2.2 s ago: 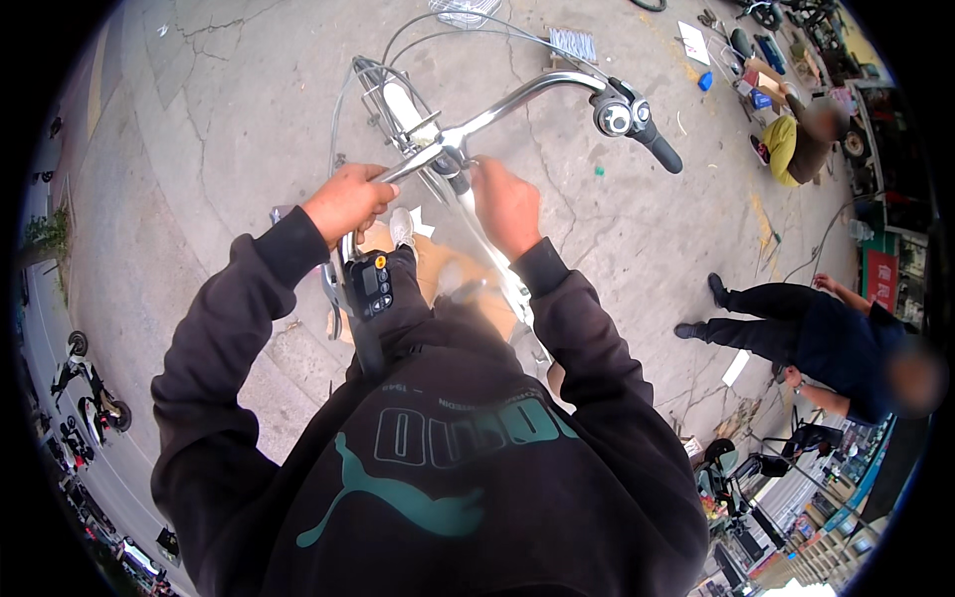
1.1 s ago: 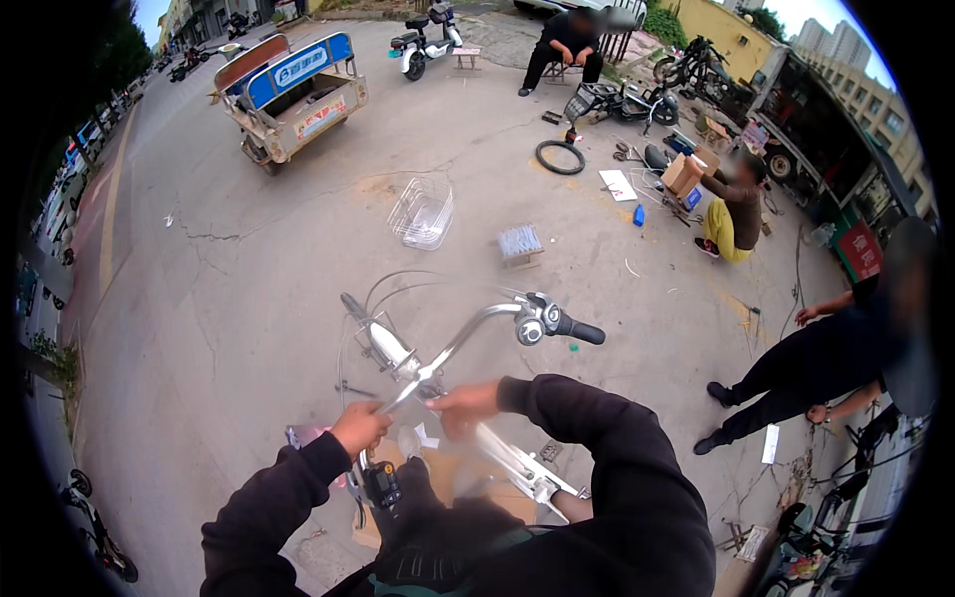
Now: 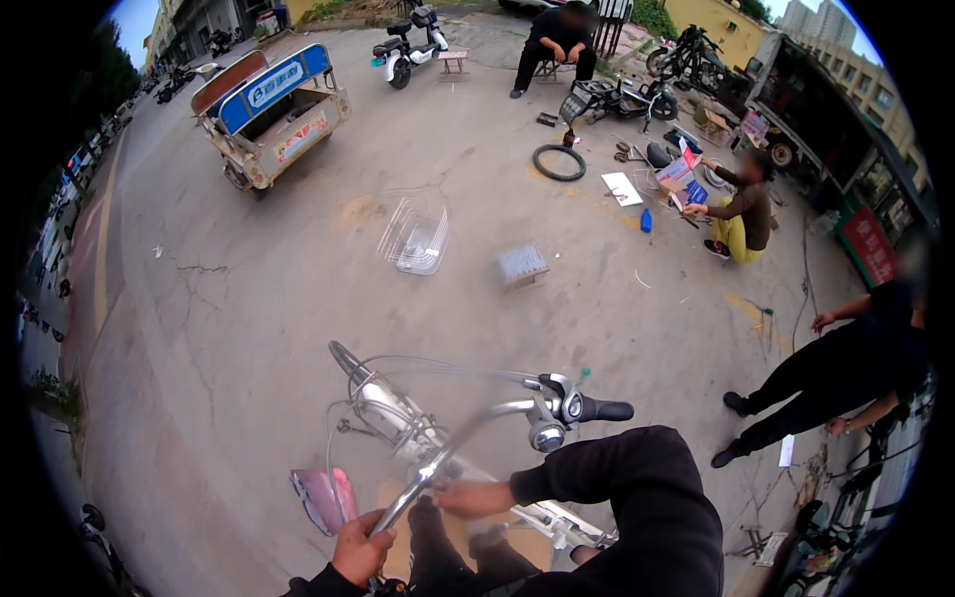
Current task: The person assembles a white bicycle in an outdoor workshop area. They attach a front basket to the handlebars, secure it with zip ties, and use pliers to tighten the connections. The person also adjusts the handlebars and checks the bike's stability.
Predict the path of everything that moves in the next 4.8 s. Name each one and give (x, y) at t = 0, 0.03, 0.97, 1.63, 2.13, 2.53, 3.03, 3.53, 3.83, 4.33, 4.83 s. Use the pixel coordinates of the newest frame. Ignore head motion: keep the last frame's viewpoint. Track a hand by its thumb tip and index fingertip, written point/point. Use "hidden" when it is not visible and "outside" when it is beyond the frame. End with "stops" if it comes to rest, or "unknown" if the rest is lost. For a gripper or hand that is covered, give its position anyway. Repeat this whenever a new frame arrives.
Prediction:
white bicycle: (455, 470) (455, 472) (450, 448) (450, 432) (449, 456) (462, 485) (452, 497) (465, 487) (446, 472) (443, 479) (452, 477)
small metal hex key: hidden hidden hidden hidden hidden hidden hidden hidden hidden (442, 594) (376, 562)
left hand: (393, 536)/(395, 520) (393, 536)/(395, 520) (424, 490)/(423, 485) (440, 461)/(435, 451) (450, 472)/(441, 454) (359, 595)/(346, 580) outside outside (325, 592)/(322, 589) (324, 520)/(321, 504) (328, 456)/(333, 444)
right hand: (440, 512)/(449, 509) (441, 512)/(448, 509) (453, 461)/(474, 471) (481, 455)/(478, 447) (472, 542)/(461, 538) outside (396, 596)/(410, 584) outside/(448, 593) outside/(437, 591) (408, 585)/(433, 579) (369, 557)/(384, 562)

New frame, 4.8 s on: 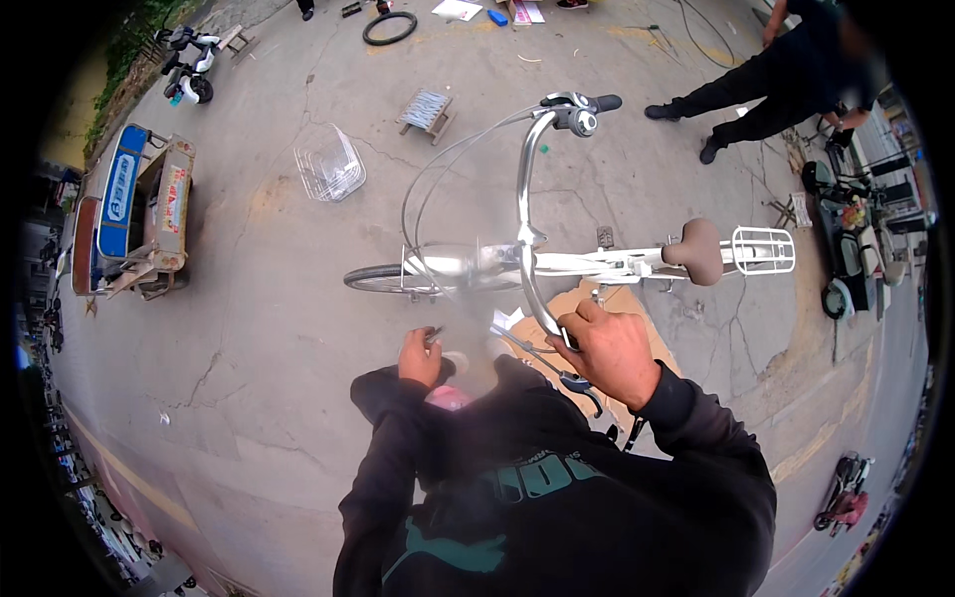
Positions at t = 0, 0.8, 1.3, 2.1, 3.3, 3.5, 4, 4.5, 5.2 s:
white bicycle: (537, 264) (526, 266) (507, 264) stops
small metal hex key: (570, 339) hidden hidden hidden (299, 292) (296, 308) (310, 309) (460, 295) (413, 308)
left hand: (436, 344)/(430, 332) (267, 351)/(269, 351) (301, 324)/(303, 322) (344, 224)/(346, 223) (327, 214)/(333, 212) (314, 209)/(322, 205) (392, 217)/(415, 207) (443, 230)/(450, 239) (381, 230)/(391, 229)
right hand: (562, 341)/(575, 333) (574, 315)/(587, 310) (412, 323)/(425, 317) (401, 302)/(405, 311) (298, 286)/(296, 290) (298, 300)/(295, 302) (313, 305)/(312, 307) (457, 278)/(454, 289) (396, 291)/(401, 301)

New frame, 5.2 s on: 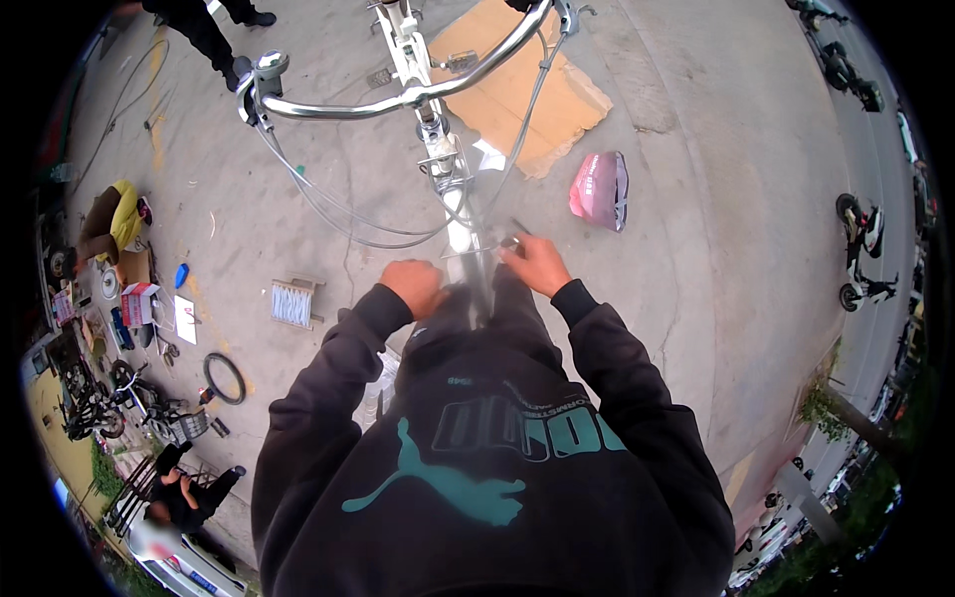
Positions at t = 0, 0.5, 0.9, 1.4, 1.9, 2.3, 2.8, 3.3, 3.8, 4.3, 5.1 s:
white bicycle: (443, 157) (443, 157) (429, 157) (432, 154) (428, 111) stops
small metal hex key: (518, 230) (581, 291) (562, 264) (562, 271) (538, 302) (357, 390) (326, 341) (196, 297) (196, 223) hidden hidden
left hand: (442, 287)/(436, 277) (412, 169)/(402, 171) (416, 157)/(423, 161) (418, 139)/(420, 154) (447, 333)/(444, 310) (376, 412)/(357, 392) (324, 363)/(323, 357) (191, 303)/(199, 294) (243, 330)/(249, 332) (201, 320)/(210, 319) (172, 275)/(173, 269)
right hand: (504, 252)/(512, 246) (572, 292)/(576, 298) (554, 266)/(557, 273) (554, 275)/(558, 280) (530, 308)/(535, 305) (354, 394)/(355, 393) (307, 324)/(324, 329) (194, 289)/(202, 289) (187, 229)/(195, 222) (172, 274)/(174, 268) (197, 313)/(196, 313)

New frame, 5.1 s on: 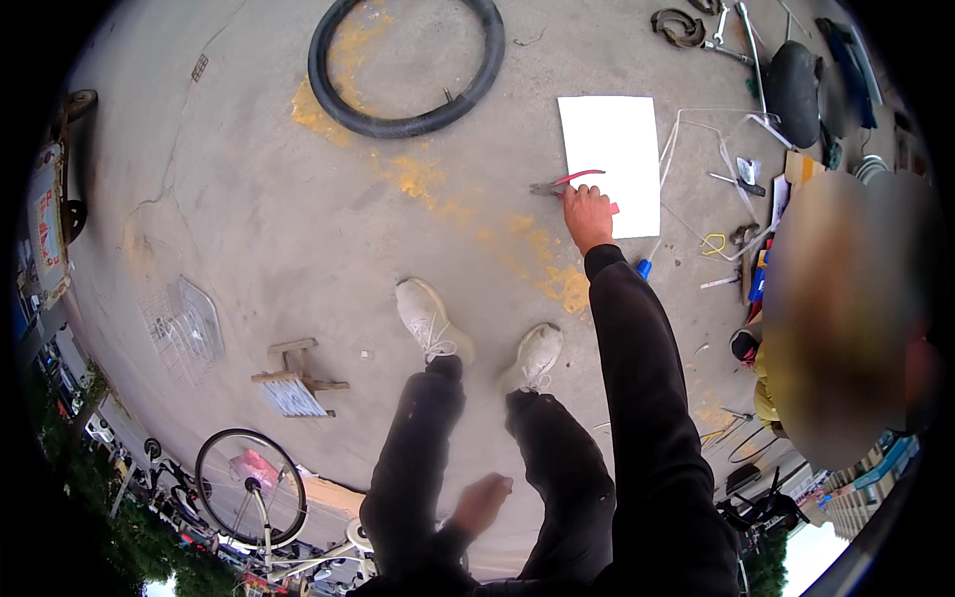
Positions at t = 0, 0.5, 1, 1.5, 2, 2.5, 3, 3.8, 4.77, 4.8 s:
red-handled pliers: (570, 185) hidden hidden hidden hidden hidden (92, 489) (169, 538) (247, 576) (249, 575)
left hand: (507, 489)/(505, 495) outside/(181, 589) unknown

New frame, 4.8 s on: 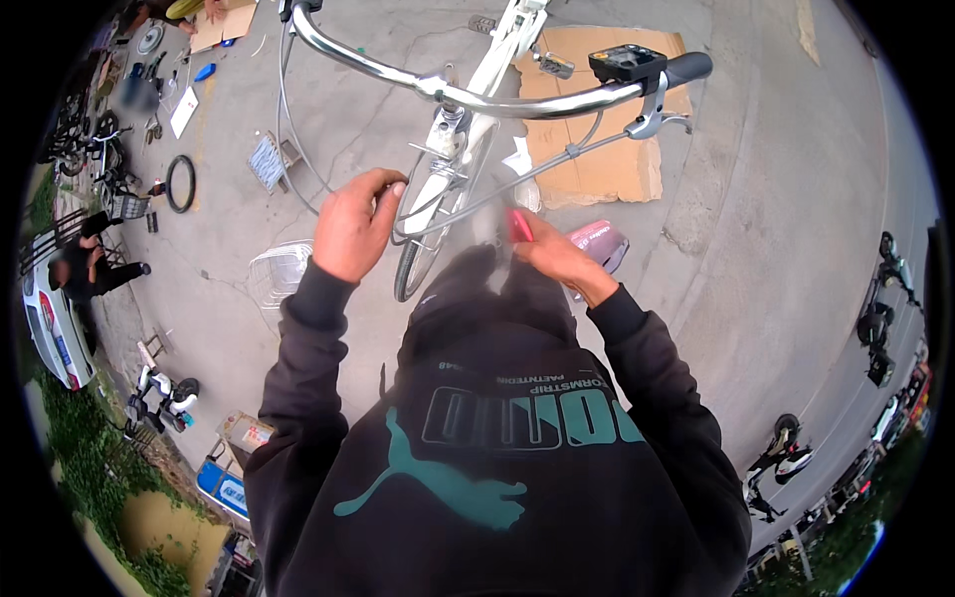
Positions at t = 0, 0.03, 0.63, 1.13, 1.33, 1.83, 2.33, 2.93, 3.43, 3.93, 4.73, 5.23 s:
red-handled pliers: (516, 219) (512, 212) (474, 174) (464, 168) (450, 164) (462, 153) (468, 154) (469, 174) (466, 165) (459, 172) (486, 175) (466, 186)
left hand: (397, 188)/(397, 180) (402, 175)/(402, 167) (417, 157)/(417, 153) (408, 156)/(415, 151) (407, 155)/(416, 152) (407, 154)/(422, 153) (413, 151)/(427, 148) (403, 159)/(420, 158) (405, 155)/(417, 154) (408, 157)/(414, 151) (431, 150)/(425, 147) (434, 151)/(426, 150)
right hand: (513, 246)/(504, 222) (509, 238)/(499, 215) (488, 196)/(490, 200) (483, 188)/(492, 192) (463, 180)/(474, 187) (494, 162)/(500, 170) (493, 152)/(496, 174) (480, 167)/(481, 189) (472, 170)/(484, 180) (469, 182)/(468, 182) (511, 185)/(490, 184) (485, 177)/(469, 196)

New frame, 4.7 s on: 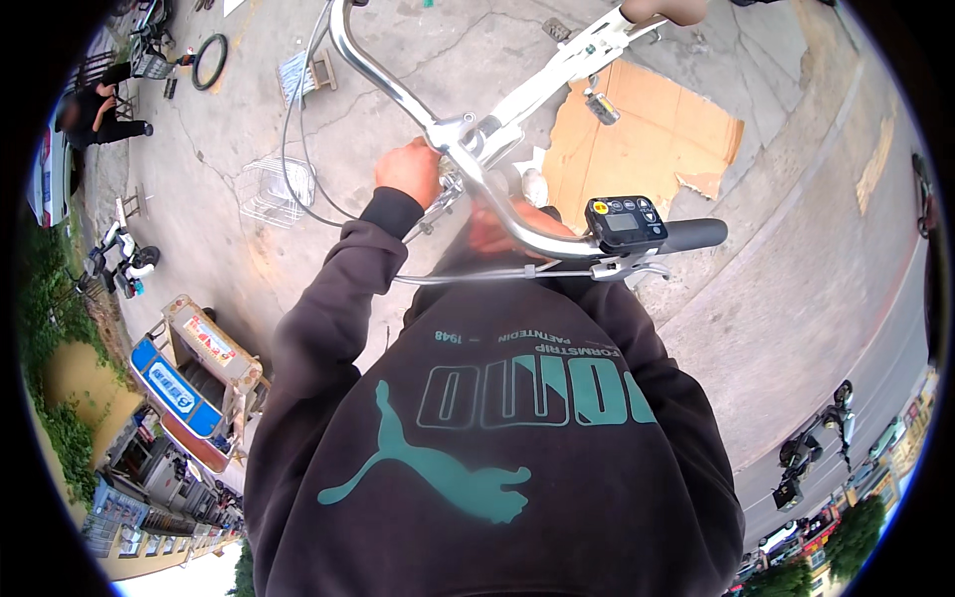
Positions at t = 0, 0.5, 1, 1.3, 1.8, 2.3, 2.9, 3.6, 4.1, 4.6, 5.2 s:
red-handled pliers: (473, 213) (450, 216) (456, 202) (467, 203) (501, 196) (466, 214) (449, 216) (447, 210) (440, 202) (436, 208) (440, 200)
left hand: (435, 164)/(431, 158) (437, 168)/(430, 163) (442, 167)/(437, 162) (444, 166)/(444, 162) (449, 172)/(453, 156) (448, 166)/(444, 158) (438, 160)/(441, 154) stops
right hand: (489, 236)/(474, 220) (470, 216)/(450, 224) (459, 203)/(447, 213) (465, 201)/(460, 218) (492, 213)/(486, 200) (477, 241)/(459, 227) (463, 232)/(446, 228) (460, 229)/(441, 223) (438, 195)/(430, 207) (439, 207)/(430, 208) (444, 192)/(437, 203)

